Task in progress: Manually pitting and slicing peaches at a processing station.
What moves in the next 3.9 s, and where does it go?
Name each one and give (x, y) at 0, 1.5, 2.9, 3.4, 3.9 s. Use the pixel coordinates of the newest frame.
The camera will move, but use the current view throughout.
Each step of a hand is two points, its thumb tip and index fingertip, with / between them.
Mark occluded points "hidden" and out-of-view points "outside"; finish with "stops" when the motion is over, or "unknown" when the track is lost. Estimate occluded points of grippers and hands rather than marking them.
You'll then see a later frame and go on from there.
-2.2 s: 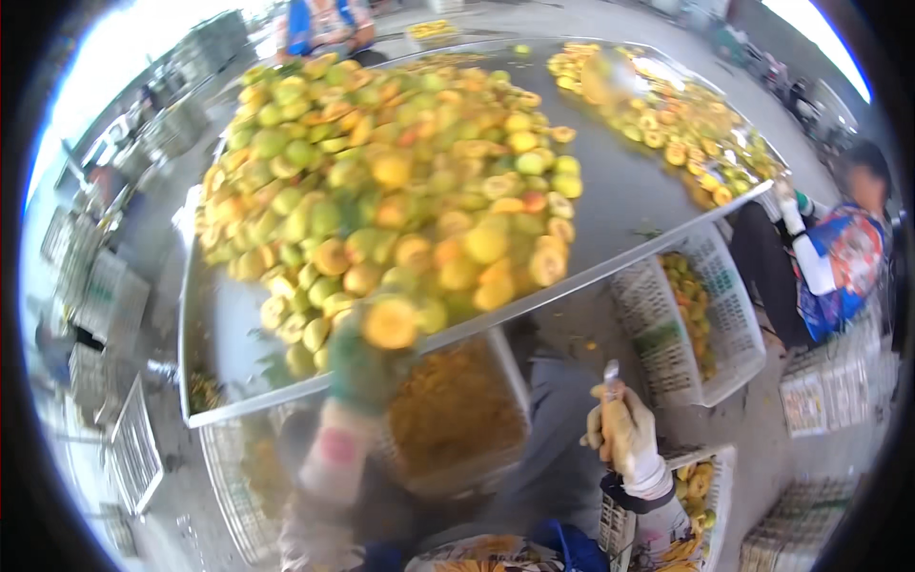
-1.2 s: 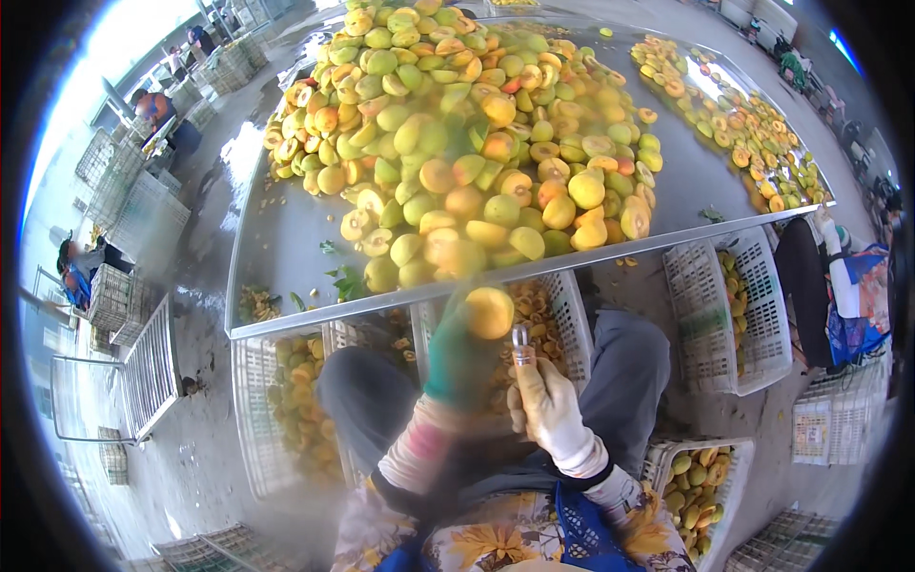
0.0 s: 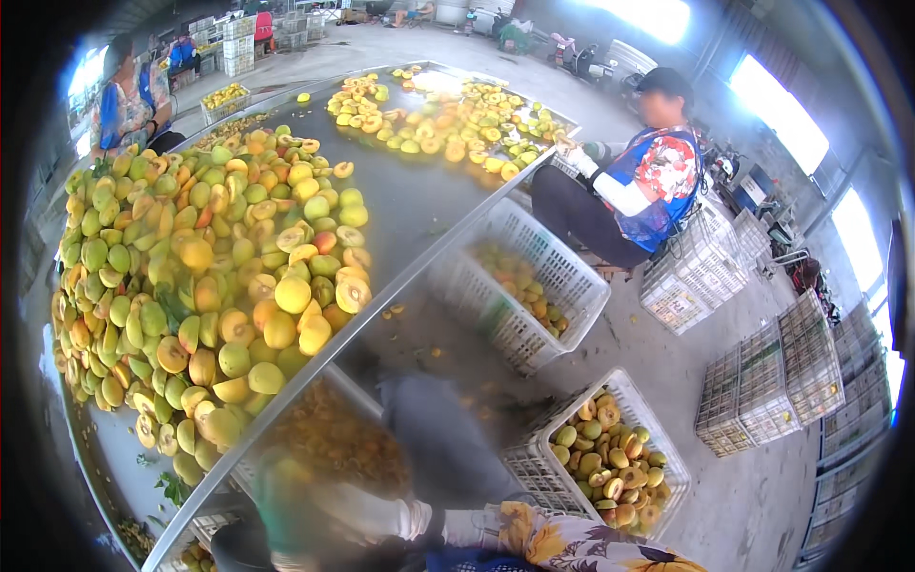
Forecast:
yellow peach half: (187, 466) (187, 466) (263, 480) (278, 476) hidden
left hand: (272, 469)/(285, 461) (195, 506)/(198, 496) (230, 474)/(238, 455) (249, 459)/(265, 456) (299, 493)/(304, 485)
right hand: (311, 492)/(315, 516) (299, 545)/(307, 549) (286, 505)/(301, 496) (294, 503)/(306, 521) (314, 517)/(336, 537)

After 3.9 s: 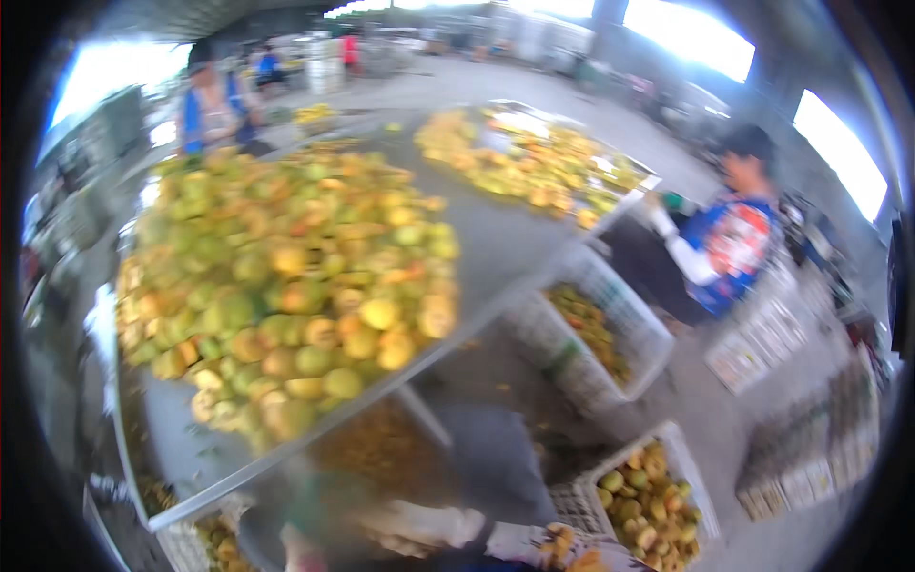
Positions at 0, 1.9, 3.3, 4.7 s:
wooden-handled pitting knife: hidden hidden (324, 528) (403, 510)
yellow peach half: (203, 406) (199, 417) (304, 509) hidden
left hand: (348, 493)/(354, 486) (209, 421)/(202, 414) (286, 486)/(297, 482) (217, 434)/(206, 421)
right hand: (359, 516)/(375, 537) (391, 514)/(384, 501) (321, 519)/(336, 543) (398, 513)/(414, 510)

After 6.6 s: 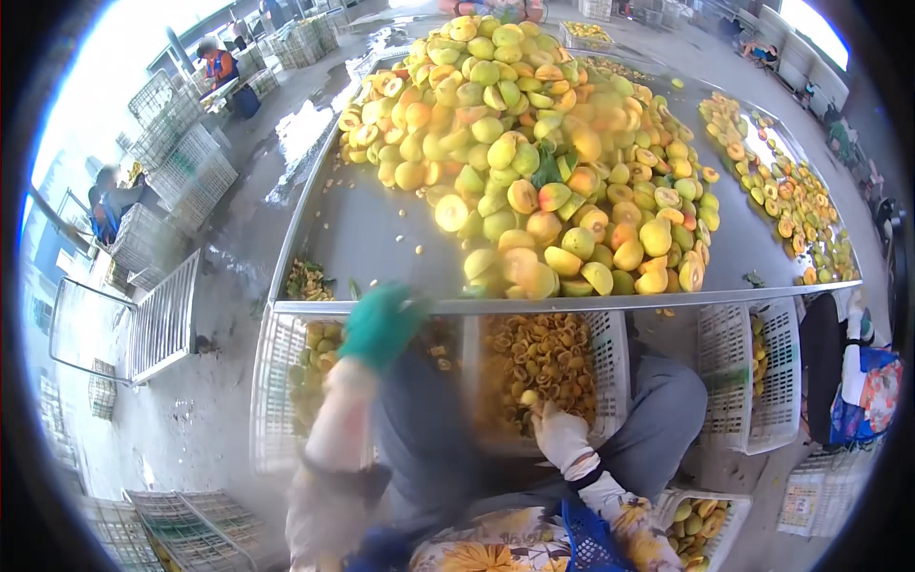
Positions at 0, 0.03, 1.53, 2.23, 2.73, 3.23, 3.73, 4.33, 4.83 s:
wooden-handled pitting knife: (536, 409) (533, 411) (508, 395) (550, 411) (547, 397) (545, 380) (512, 342) hidden hidden
yellow peach half: hidden hidden (494, 382) (347, 338) hidden hidden hidden hidden hidden
pale yellow peach half: (452, 213) (452, 213) (452, 213) (452, 213) (449, 216) (439, 267) (483, 316) (496, 312) (516, 326)
left hand: (421, 310)/(412, 299) (451, 295)/(439, 285) (479, 350)/(501, 346) (357, 327)/(353, 317) (456, 232)/(448, 205) (408, 250)/(443, 250) (478, 309)/(479, 285) (488, 313)/(490, 289) (508, 313)/(510, 301)
right hand: (542, 429)/(552, 428) (541, 426)/(551, 424) (505, 411)/(514, 415) (541, 426)/(555, 421) (526, 418)/(537, 412) (543, 384)/(545, 386) (506, 358)/(516, 353) (505, 345)/(504, 349) (515, 354)/(505, 374)

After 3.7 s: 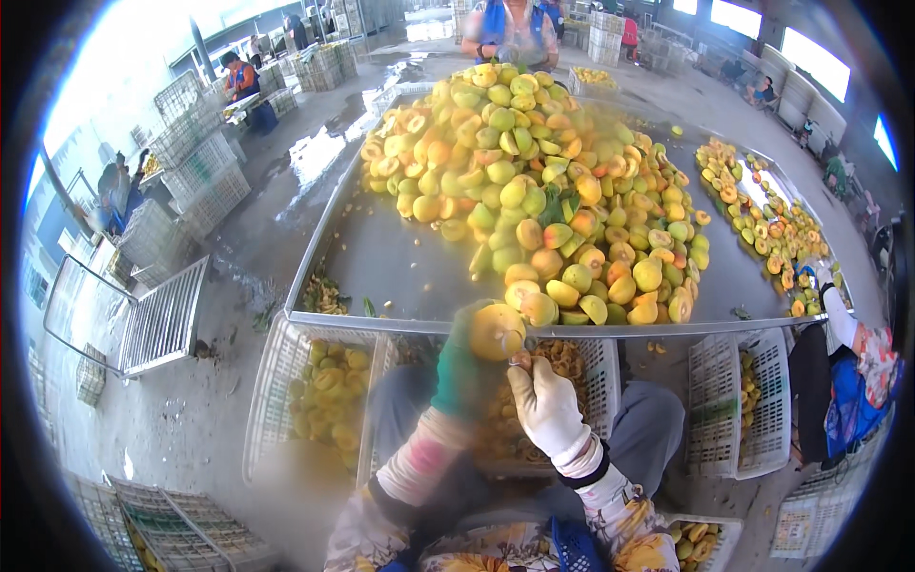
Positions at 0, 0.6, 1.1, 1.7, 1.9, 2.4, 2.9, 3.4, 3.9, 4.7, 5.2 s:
wooden-handled pitting knife: (519, 357) hidden hidden (521, 370) (516, 364) (517, 380) (541, 418) (549, 395) (557, 369) (504, 394) (527, 373)
pale yellow peach half: (496, 332) (506, 331) (521, 348) (522, 348) (511, 345) (524, 355) hidden hidden hidden hidden hidden
yellow-green peach half: (453, 230) (453, 230) (453, 230) (453, 230) (453, 230) (453, 230) (453, 230) (461, 261) (470, 298) (485, 355) hidden
yellow peach half: hidden hidden hidden hidden (481, 260) (481, 260) (481, 260) (481, 260) (481, 260) (481, 260) (499, 305)
left hand: (491, 326)/(492, 306) (498, 331)/(500, 312) (514, 336)/(515, 326) (529, 345)/(533, 335) (515, 334)/(519, 316) (518, 323)/(531, 336) (349, 353)/(352, 351) (452, 223)/(436, 215) (444, 261)/(473, 274) (446, 325)/(479, 331) (479, 272)/(466, 252)
right hand: (513, 371)/(521, 368) (511, 361)/(510, 367) (519, 371)/(508, 392) (520, 365)/(517, 396) (519, 356)/(512, 393) (533, 367)/(519, 399) (536, 421)/(548, 421) (528, 445)/(537, 446) (549, 381)/(548, 383) (519, 395)/(504, 419) (521, 446)/(531, 442)

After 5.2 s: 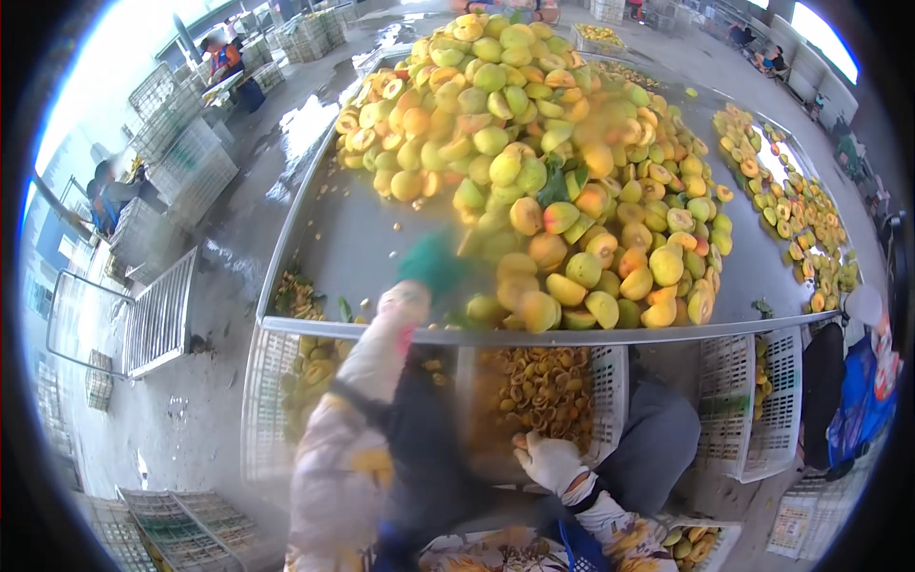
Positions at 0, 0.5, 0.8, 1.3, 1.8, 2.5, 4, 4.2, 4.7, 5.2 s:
wooden-handled pitting knife: (521, 398) (544, 373) (548, 397) (533, 438) (533, 437) hidden hidden hidden (559, 442) (582, 442)
yellow peach half: (490, 308) (512, 376) (507, 411) (508, 419) (524, 408) (500, 420) hidden hidden hidden hidden
left hand: (469, 262)/(454, 237) (490, 385)/(524, 369) (504, 409)/(508, 371) (490, 395)/(513, 389) (522, 414)/(511, 380) (497, 397)/(504, 402) (474, 295)/(462, 271) (454, 279)/(447, 257) (464, 283)/(455, 258) (438, 276)/(437, 259)
right hand: (518, 451)/(529, 445) (546, 382)/(535, 390) (527, 413)/(532, 400) (529, 443)/(538, 439) (527, 441)/(530, 445) (507, 444)/(494, 474) (525, 438)/(537, 437) (541, 437)/(550, 436) (546, 448)/(552, 439) (567, 447)/(569, 440)

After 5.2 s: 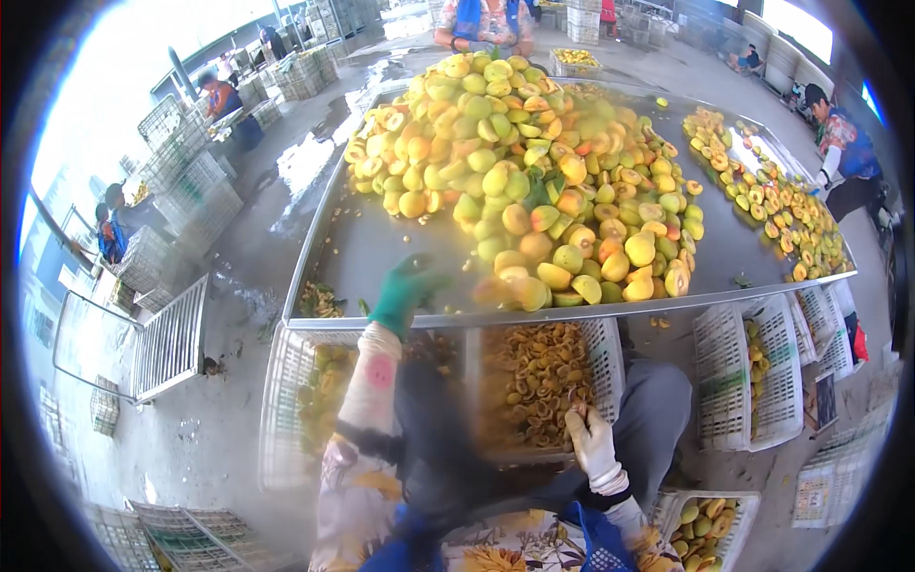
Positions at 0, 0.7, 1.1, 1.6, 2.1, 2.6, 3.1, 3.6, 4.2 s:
wooden-handled pitting knife: (580, 410) (554, 418) (548, 418) (540, 418) (518, 406) (517, 416) (516, 430) (517, 429) (517, 412)
yellow peach half: (476, 284) (473, 262) (537, 400) (507, 400) (514, 395) (510, 395) (512, 401) (514, 406) (501, 387)
left hand: (439, 273)/(436, 261) (480, 281)/(476, 259) (525, 419)/(519, 361) (510, 389)/(506, 371) (504, 380)/(509, 373) (517, 385)/(520, 385) (516, 397)/(521, 395) (518, 388)/(525, 392) (499, 376)/(512, 373)
right hand: (567, 415)/(569, 411) (545, 427)/(549, 421) (548, 393)/(543, 400) (533, 424)/(544, 419) (512, 415)/(523, 422) (520, 410)/(524, 443) (517, 418)/(520, 447) (520, 413)/(526, 443) (534, 401)/(511, 427)

